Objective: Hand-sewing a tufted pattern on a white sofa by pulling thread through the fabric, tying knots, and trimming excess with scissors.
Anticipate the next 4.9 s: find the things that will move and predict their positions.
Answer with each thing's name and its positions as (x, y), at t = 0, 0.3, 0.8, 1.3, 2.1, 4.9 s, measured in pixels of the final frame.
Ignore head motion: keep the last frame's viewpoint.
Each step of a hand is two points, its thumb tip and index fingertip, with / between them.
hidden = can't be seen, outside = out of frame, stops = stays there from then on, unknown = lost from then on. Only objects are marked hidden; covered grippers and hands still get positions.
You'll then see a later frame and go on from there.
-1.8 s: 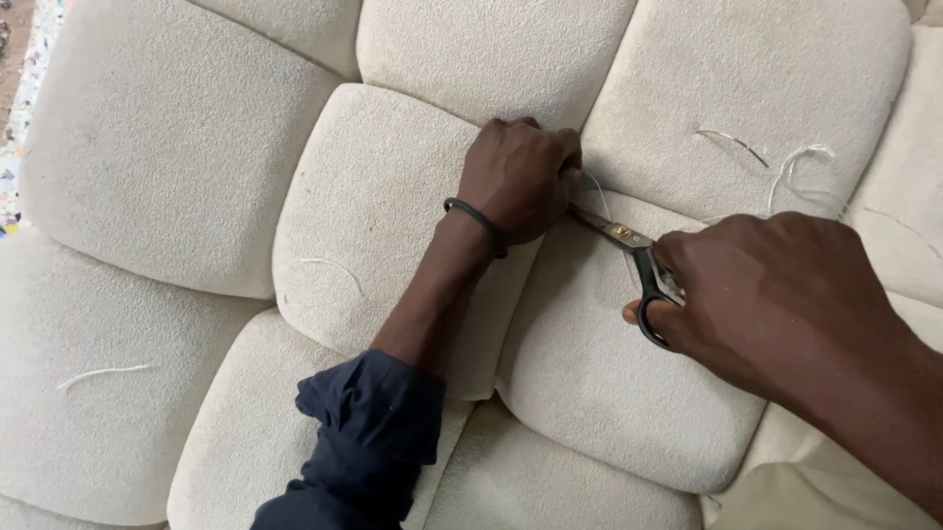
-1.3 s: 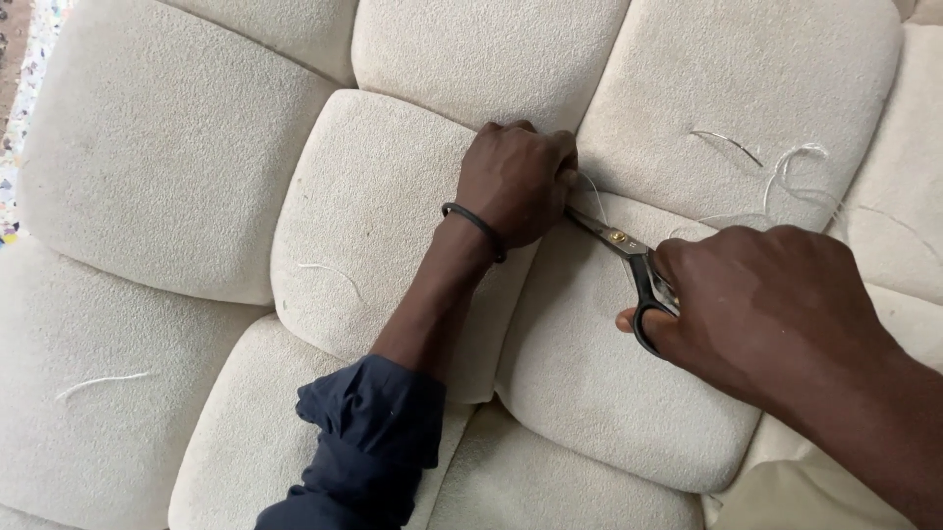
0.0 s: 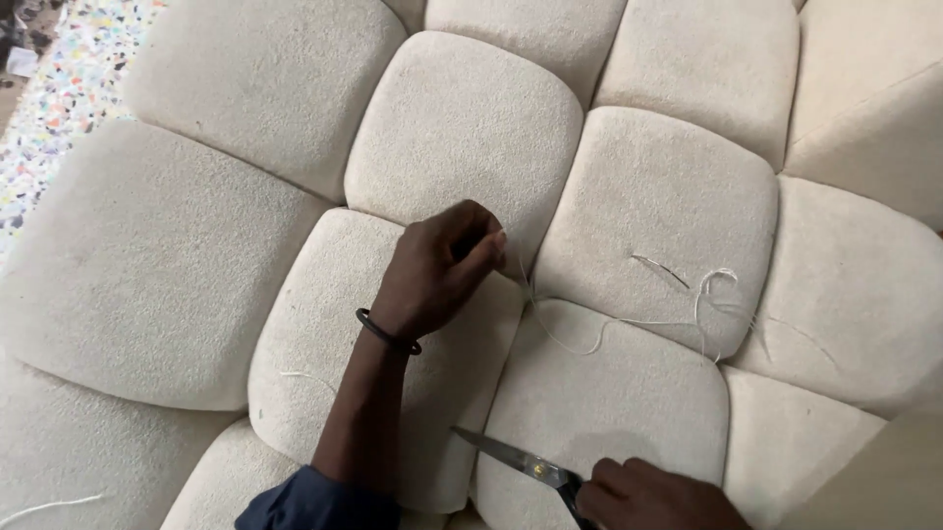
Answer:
black-handled scissors: (554, 476) (553, 479) (553, 479) (553, 479) hidden (518, 285)
curved needle: (662, 268) (662, 268) (656, 248) (566, 227) (343, 141) (195, 119)
long white thread: (607, 324) (600, 328) (596, 325) (522, 220) hidden (285, 206)
left hand: (501, 236)/(495, 247) (514, 275)/(508, 281) (469, 238)/(456, 250) (512, 269)/(510, 271) (431, 281)/(357, 214) (206, 106)/(199, 125)
right hand: (586, 497)/(591, 487) (661, 275)/(669, 255) (673, 254)/(676, 254) (591, 230)/(586, 236) (353, 131)/(362, 139) (542, 285)/(516, 277)

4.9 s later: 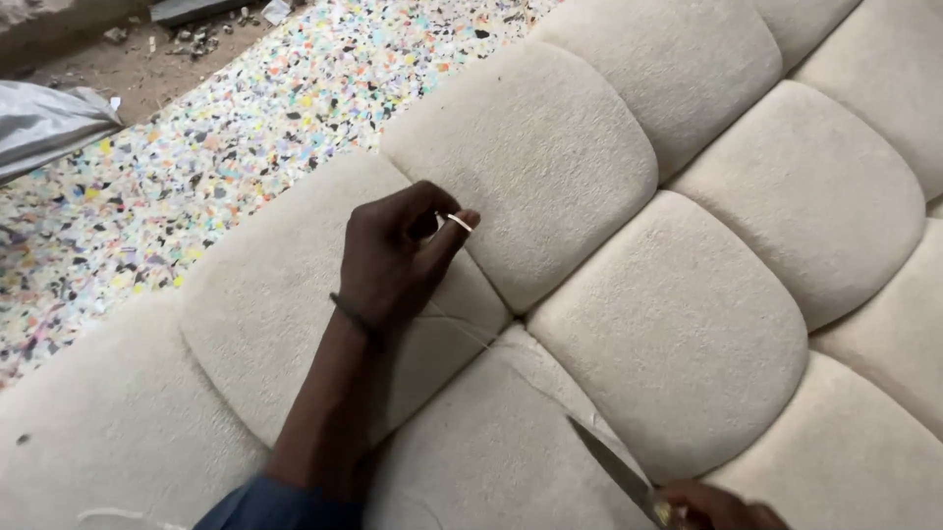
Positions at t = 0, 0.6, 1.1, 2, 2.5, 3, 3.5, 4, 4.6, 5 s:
black-handled scissors: (648, 498) (538, 320) (533, 301) (617, 354) outside outside outside outside outside outside
curved needle: (455, 219) (452, 227) (451, 226) (452, 218) (446, 207) (646, 487) (620, 450) (621, 452) (604, 455) (586, 463)
long white thread: (494, 342) (467, 309) (463, 314) (479, 328) (499, 345) (650, 476) (663, 424) (658, 409) (647, 386) (627, 382)
left hand: (474, 215)/(456, 226) (469, 218)/(460, 226) (466, 218)/(458, 227) (465, 212)/(457, 219) (459, 193)/(439, 215) (650, 471)/(633, 495) (650, 439)/(601, 462) (650, 447)/(600, 465) (629, 451)/(582, 467) (607, 462)/(559, 461)
right hand: (686, 528)/(655, 494) (572, 344)/(572, 343) (580, 340)/(550, 327) (625, 388)/(611, 317) (828, 500)/(856, 516) (873, 507)/(864, 496) outside (921, 340)/outside (923, 345)/outside (924, 340)/outside

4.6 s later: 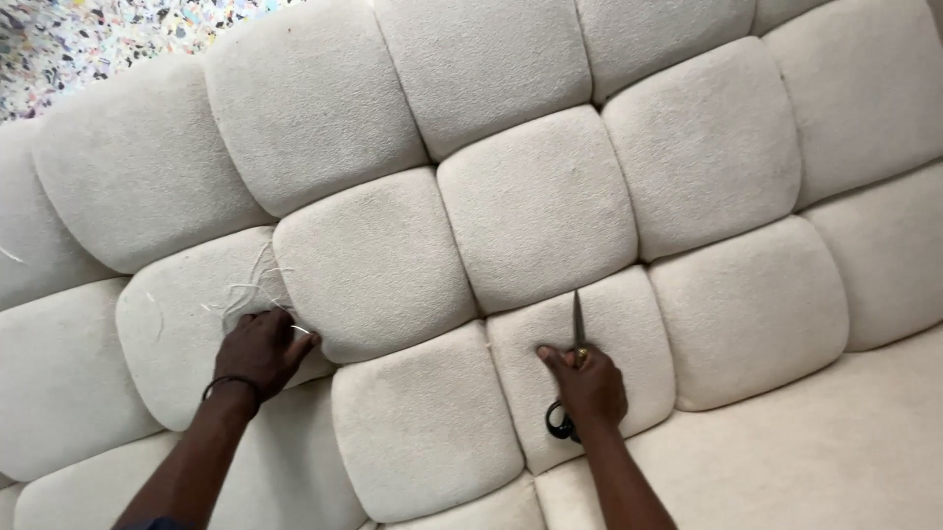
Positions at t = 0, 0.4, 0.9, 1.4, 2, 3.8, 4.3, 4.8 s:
black-handled scissors: (578, 362) (569, 363) (567, 366) (575, 364) (818, 296) (788, 285) stops
curved needle: (301, 330) (293, 334) (284, 337) (425, 328) (666, 314) hidden hidden hidden
long white thread: (253, 287) (243, 289) (239, 294) (362, 363) (483, 352) (541, 329) stops
left hand: (313, 333)/(287, 331) (305, 336)/(287, 324) (298, 339)/(285, 332) (452, 363)/(453, 355) (661, 303)/(670, 304) unknown
right hand: (544, 350)/(565, 369) (539, 346)/(562, 368) (543, 343)/(562, 366) (550, 341)/(582, 369) (783, 280)/(831, 280) unknown

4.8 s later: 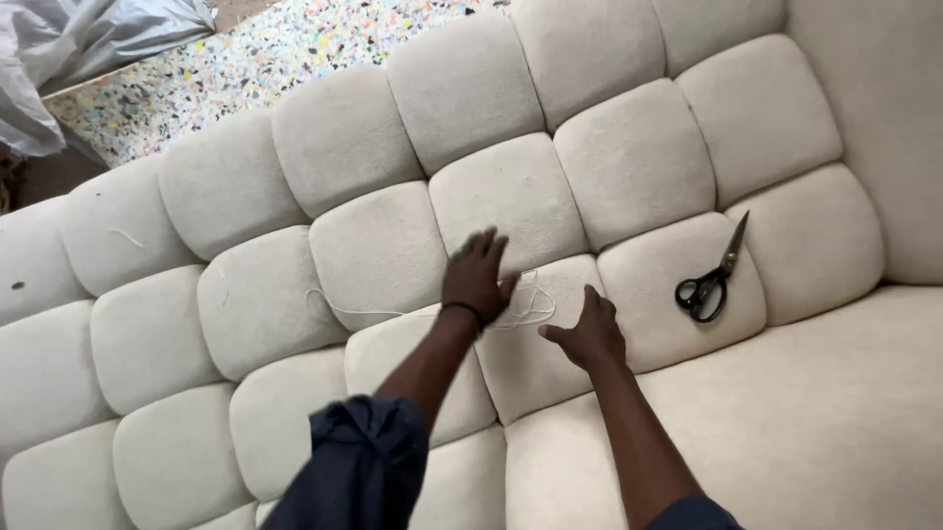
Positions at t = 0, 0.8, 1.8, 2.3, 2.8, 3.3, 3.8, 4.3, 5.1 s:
curved needle: hidden (503, 272) (503, 272) (523, 284) (580, 263) (577, 227) stops
long white thread: (523, 305) (523, 305) (523, 305) (551, 300) (538, 276) (536, 270) (549, 272) stops
left hand: (513, 273)/(507, 238) (511, 223)/(506, 170) (572, 218)/(616, 182) (585, 196)/(613, 191) (596, 202)/(617, 188) (579, 213)/(583, 218) (571, 217)/(597, 223) (584, 214)/(594, 219) (584, 202)/(586, 219)
right hand: (542, 329)/(586, 291) (535, 295)/(568, 252) (516, 268)/(527, 267) (519, 278)/(529, 273) (578, 265)/(578, 271) (574, 236)/(568, 241) (585, 239)/(581, 240) (573, 240)/(571, 242) (575, 232)/(572, 233)

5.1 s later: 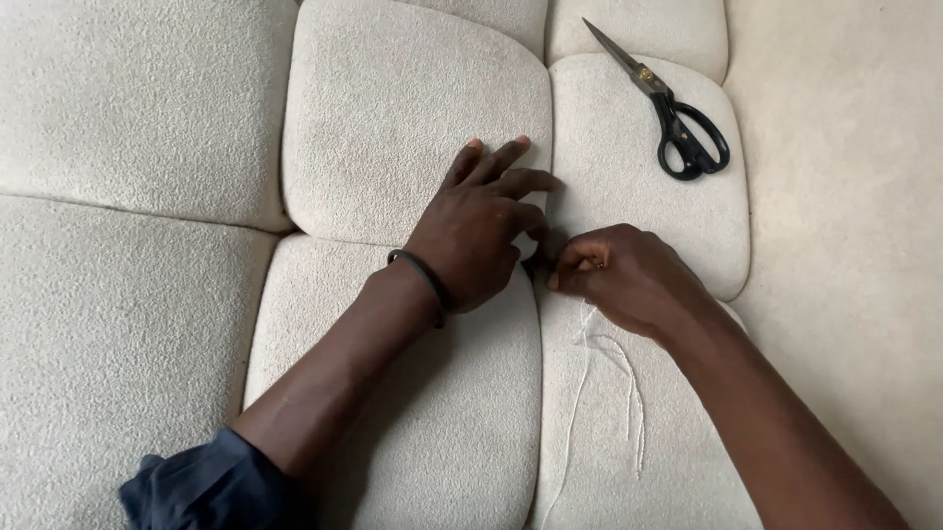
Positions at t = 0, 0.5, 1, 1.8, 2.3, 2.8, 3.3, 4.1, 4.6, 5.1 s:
long white thread: (604, 361) (605, 357) (605, 355) (585, 372) (588, 367) (595, 356) (598, 359) (577, 399) (564, 420) (599, 361)
left hand: (510, 245)/(540, 256) (509, 243)/(529, 232) (513, 242)/(526, 235) (515, 235)/(525, 236) (503, 238)/(530, 224) (507, 236)/(520, 225) (509, 235)/(522, 222) (511, 231)/(522, 217) (502, 229)/(528, 217) (505, 226)/(526, 219)
right hand: (554, 285)/(550, 289) (564, 265)/(568, 283) (573, 276)/(561, 279) (559, 275)/(563, 274) (556, 276)/(558, 283) (577, 278)/(568, 278) (573, 276)/(563, 281) (553, 285)/(550, 292) (562, 300)/(546, 301) (562, 286)/(550, 293)

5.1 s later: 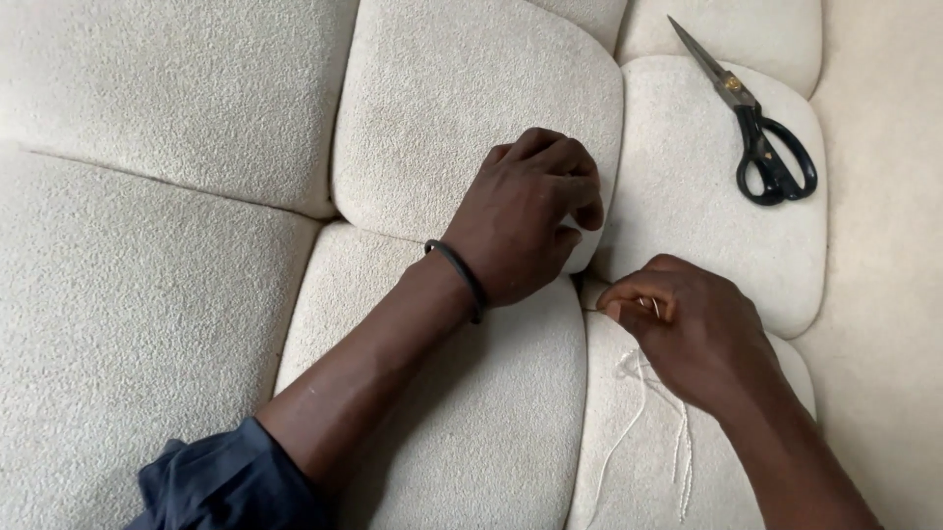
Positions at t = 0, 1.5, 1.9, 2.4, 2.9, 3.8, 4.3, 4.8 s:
long white thread: (648, 390) (656, 398) (641, 418) (624, 436) (618, 440) (649, 380) (634, 398) (614, 451)
left hand: (564, 235)/(588, 231) (575, 249)/(595, 244) (564, 253)/(609, 212) (561, 255)/(603, 214) (566, 251)/(602, 214) stops

